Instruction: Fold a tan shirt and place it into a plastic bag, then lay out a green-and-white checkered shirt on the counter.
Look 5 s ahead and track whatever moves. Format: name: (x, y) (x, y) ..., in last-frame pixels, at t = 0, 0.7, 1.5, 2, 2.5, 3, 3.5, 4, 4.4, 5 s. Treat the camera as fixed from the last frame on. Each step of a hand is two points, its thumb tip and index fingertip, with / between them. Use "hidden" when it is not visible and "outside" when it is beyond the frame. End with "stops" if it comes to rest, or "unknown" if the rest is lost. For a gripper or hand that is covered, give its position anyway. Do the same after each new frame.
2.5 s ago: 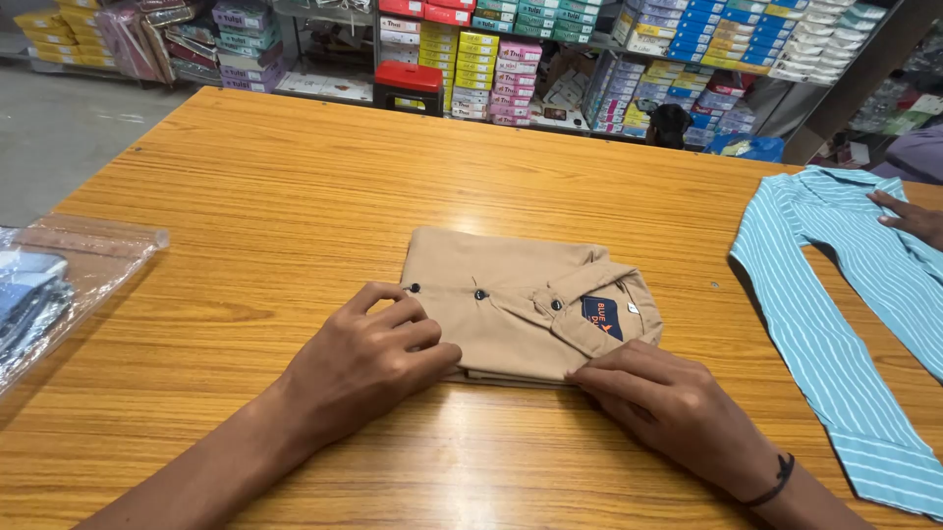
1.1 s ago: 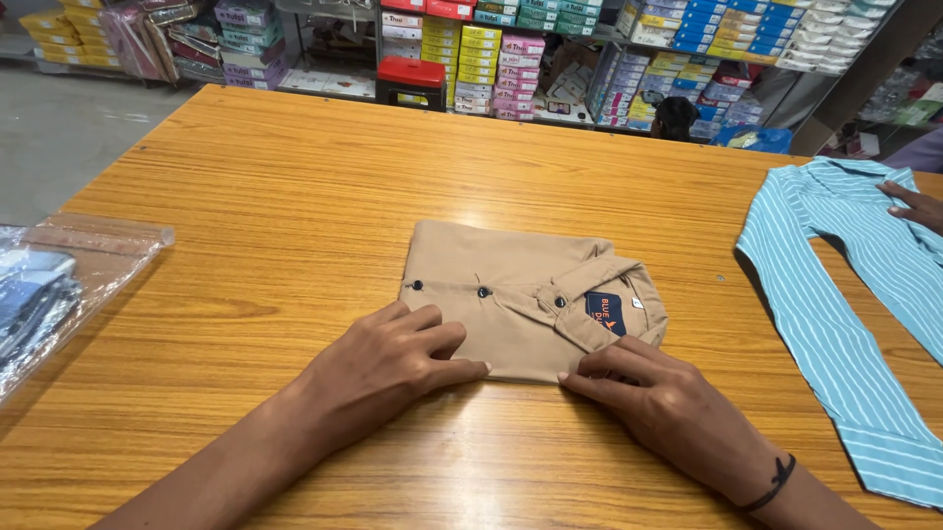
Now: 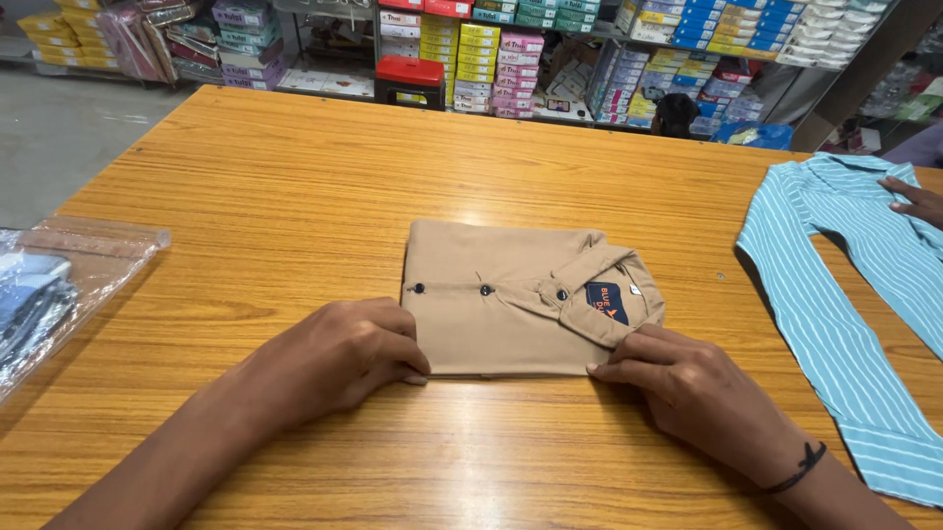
tan button-up shirt: (526, 302) (523, 313) (498, 309) (507, 307) (504, 315) (507, 312) (504, 309) (497, 308) (510, 367) (512, 368)
left hand: (418, 375)/(420, 372) (475, 442)/(500, 424) (464, 423)/(460, 392) (476, 422)/(469, 413) (464, 424)/(481, 390) (482, 429)/(531, 377) (483, 428)/(516, 377) (472, 401)/(486, 327) (516, 501)/(548, 476) (448, 391)/(458, 302)
right hand: (630, 383)/(599, 374) (652, 348)/(632, 324) (572, 435)/(576, 390) (567, 433)/(537, 401) (563, 430)/(542, 410) (560, 425)/(537, 397) (548, 441)/(524, 394) (551, 415)/(532, 347) (615, 341)/(604, 319) (564, 400)/(541, 316)

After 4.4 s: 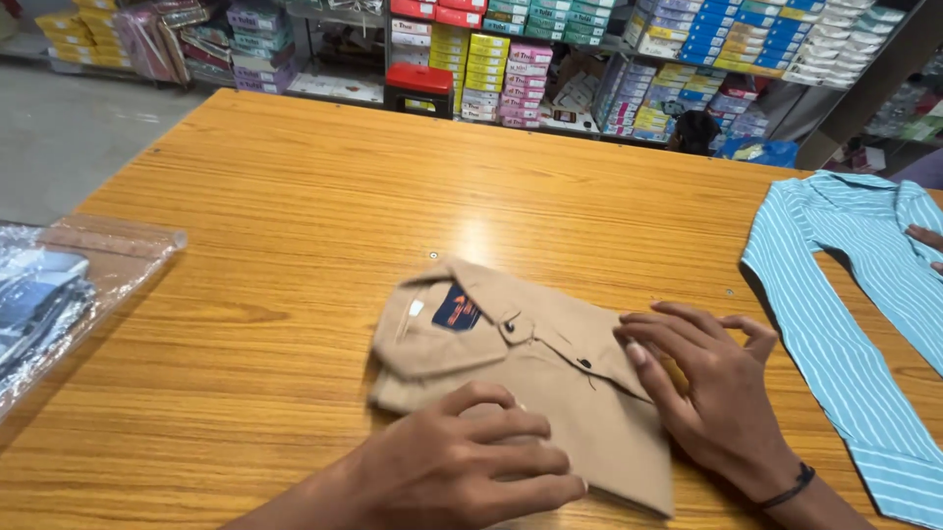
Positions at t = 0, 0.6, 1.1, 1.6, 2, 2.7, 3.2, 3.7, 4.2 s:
tan button-up shirt: (530, 375) (531, 376) (516, 355) (513, 331) (516, 330) (516, 332) (518, 333) (518, 320) (520, 320)
left hand: (538, 512)/(570, 488) (468, 397)/(479, 308) (497, 457)/(498, 419) (473, 391)/(488, 381) (470, 385)/(472, 383) (458, 388)/(456, 386) (457, 394)/(452, 387) (451, 385)/(480, 377) (451, 376)/(481, 368)
right hand: (636, 352)/(624, 329) (583, 410)/(561, 324) (591, 457)/(585, 413) (596, 430)/(589, 401) (617, 425)/(595, 394) (622, 425)/(607, 401) (619, 419)/(623, 410) (625, 416)/(616, 392) (618, 431)/(598, 402)

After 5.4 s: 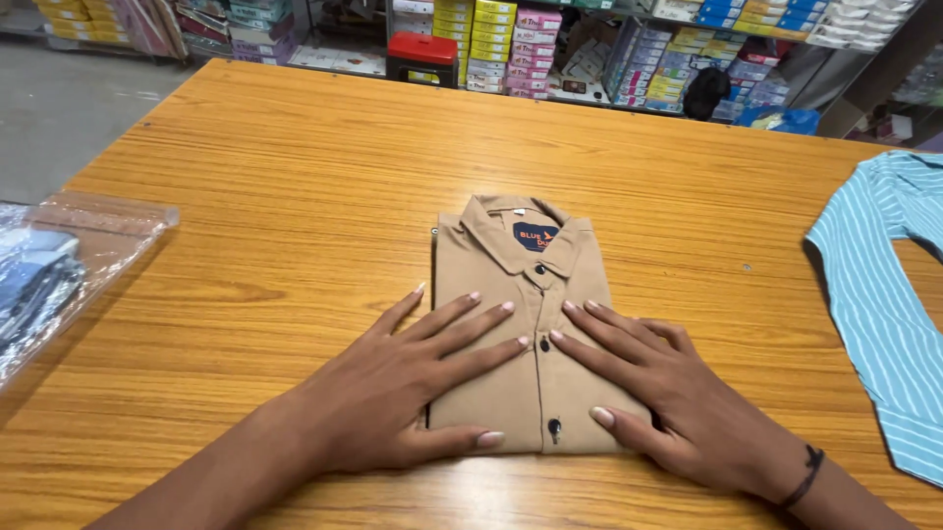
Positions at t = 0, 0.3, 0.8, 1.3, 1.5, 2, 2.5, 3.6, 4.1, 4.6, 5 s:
tan button-up shirt: (528, 327) (526, 330) (517, 362) (541, 399) (540, 398) (545, 398) (544, 397) (565, 395) (571, 432) (555, 447) (553, 443)
left hand: (493, 442)/(521, 337) (486, 438)/(523, 340) (485, 432)/(485, 346) (483, 458)/(517, 396) (508, 426)/(509, 399) (525, 423)/(492, 424) (522, 431)/(551, 386) (511, 477)/(533, 404) (485, 359)/(505, 326) (489, 383)/(496, 265) (493, 381)/(473, 264)
right hand: (598, 413)/(558, 332) (599, 425)/(564, 338) (611, 372)/(592, 334) (607, 397)/(581, 365) (606, 383)/(608, 373) (598, 371)/(594, 362) (597, 371)/(611, 361) (631, 338)/(627, 298) (624, 376)/(609, 358) (596, 387)/(587, 352) (626, 345)/(616, 293)

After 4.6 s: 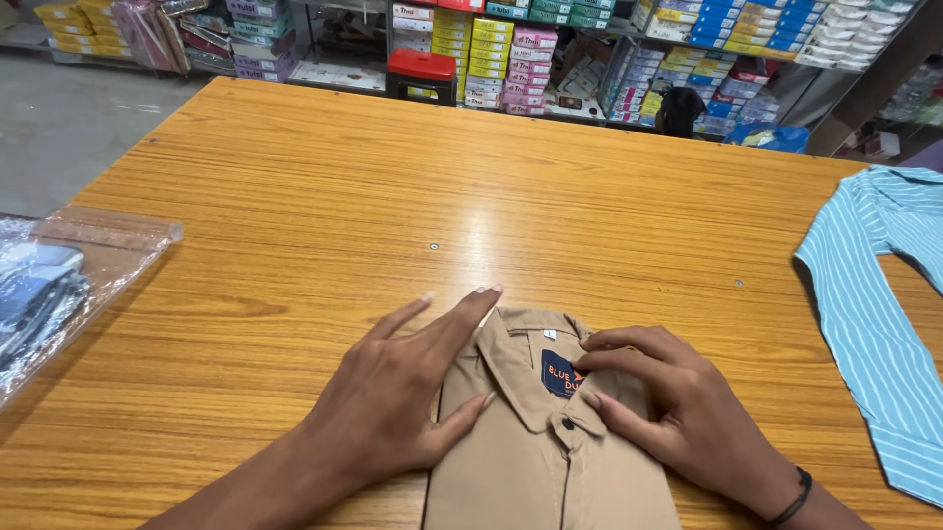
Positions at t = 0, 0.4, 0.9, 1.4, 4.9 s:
tan button-up shirt: (553, 464) (550, 459) (553, 462) (586, 360) (542, 366)
left hand: (486, 399)/(493, 282) (491, 397)/(471, 280) (484, 375)/(456, 259) (272, 258)/(216, 228) (356, 253)/(420, 236)
right hand: (593, 403)/(584, 367) (622, 360)/(612, 308) (608, 392)/(606, 328) (673, 315)/(701, 284) (714, 249)/(693, 221)

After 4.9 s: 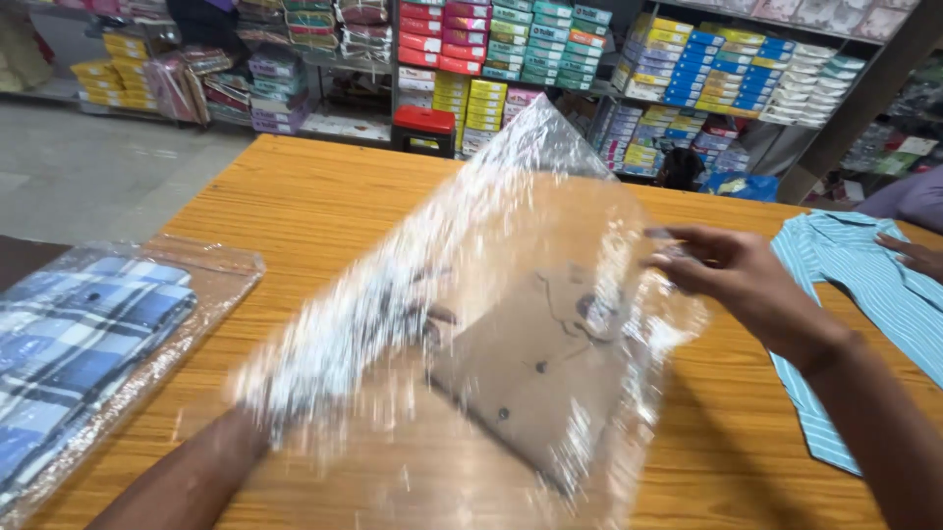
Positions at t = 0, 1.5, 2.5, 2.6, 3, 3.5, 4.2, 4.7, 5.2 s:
tan button-up shirt: (542, 368) (531, 386) (564, 344) (562, 346) (557, 346) (573, 302) (507, 320) (522, 307) (529, 314)
clear plastic bag: (471, 346) (426, 237) (366, 265) (365, 266) (363, 261) (387, 269) (388, 266) (428, 280) (478, 295)
left hand: (391, 272)/(439, 262) (414, 296)/(420, 290) (414, 323)/(407, 305) (425, 325)/(416, 284) (421, 329)/(427, 311) (436, 314)/(450, 295) (438, 315)/(459, 293) (457, 332)/(479, 314) (475, 349)/(502, 328)
right hand: (680, 269)/(665, 248) (597, 359)/(590, 320) (630, 318)/(626, 309) (624, 322)/(619, 310) (620, 320)/(616, 310) (641, 289)/(638, 279) (584, 338)/(594, 299) (579, 332)/(578, 312) (575, 350)/(574, 324)

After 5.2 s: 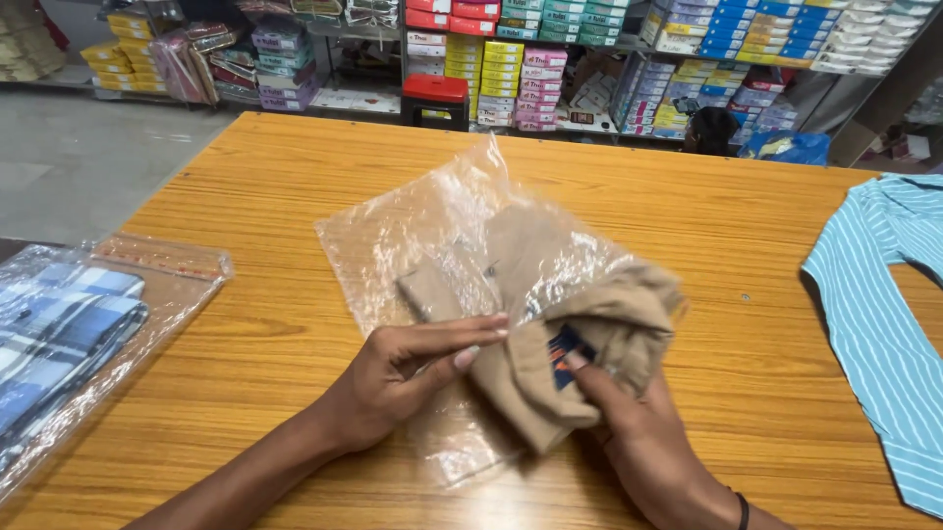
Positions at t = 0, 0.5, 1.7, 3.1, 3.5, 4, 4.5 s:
tan button-up shirt: (530, 317) (512, 313) (503, 303) (524, 300) (477, 292) (480, 247) (505, 335)
clear plastic bag: (471, 294) (497, 310) (539, 331) (569, 342) (522, 344) (480, 285) (482, 371)
left hand: (468, 358)/(500, 331) (392, 298)/(375, 242) (488, 419)/(539, 372) (433, 334)/(442, 280) (461, 417)/(489, 322) (430, 338)/(449, 284) (432, 345)/(442, 328)
right hand: (586, 353)/(586, 321) (582, 350)/(569, 332) (606, 358)/(598, 342) (646, 336)/(650, 308) (577, 347)/(595, 342) (591, 350)/(593, 299) (601, 326)/(595, 349)

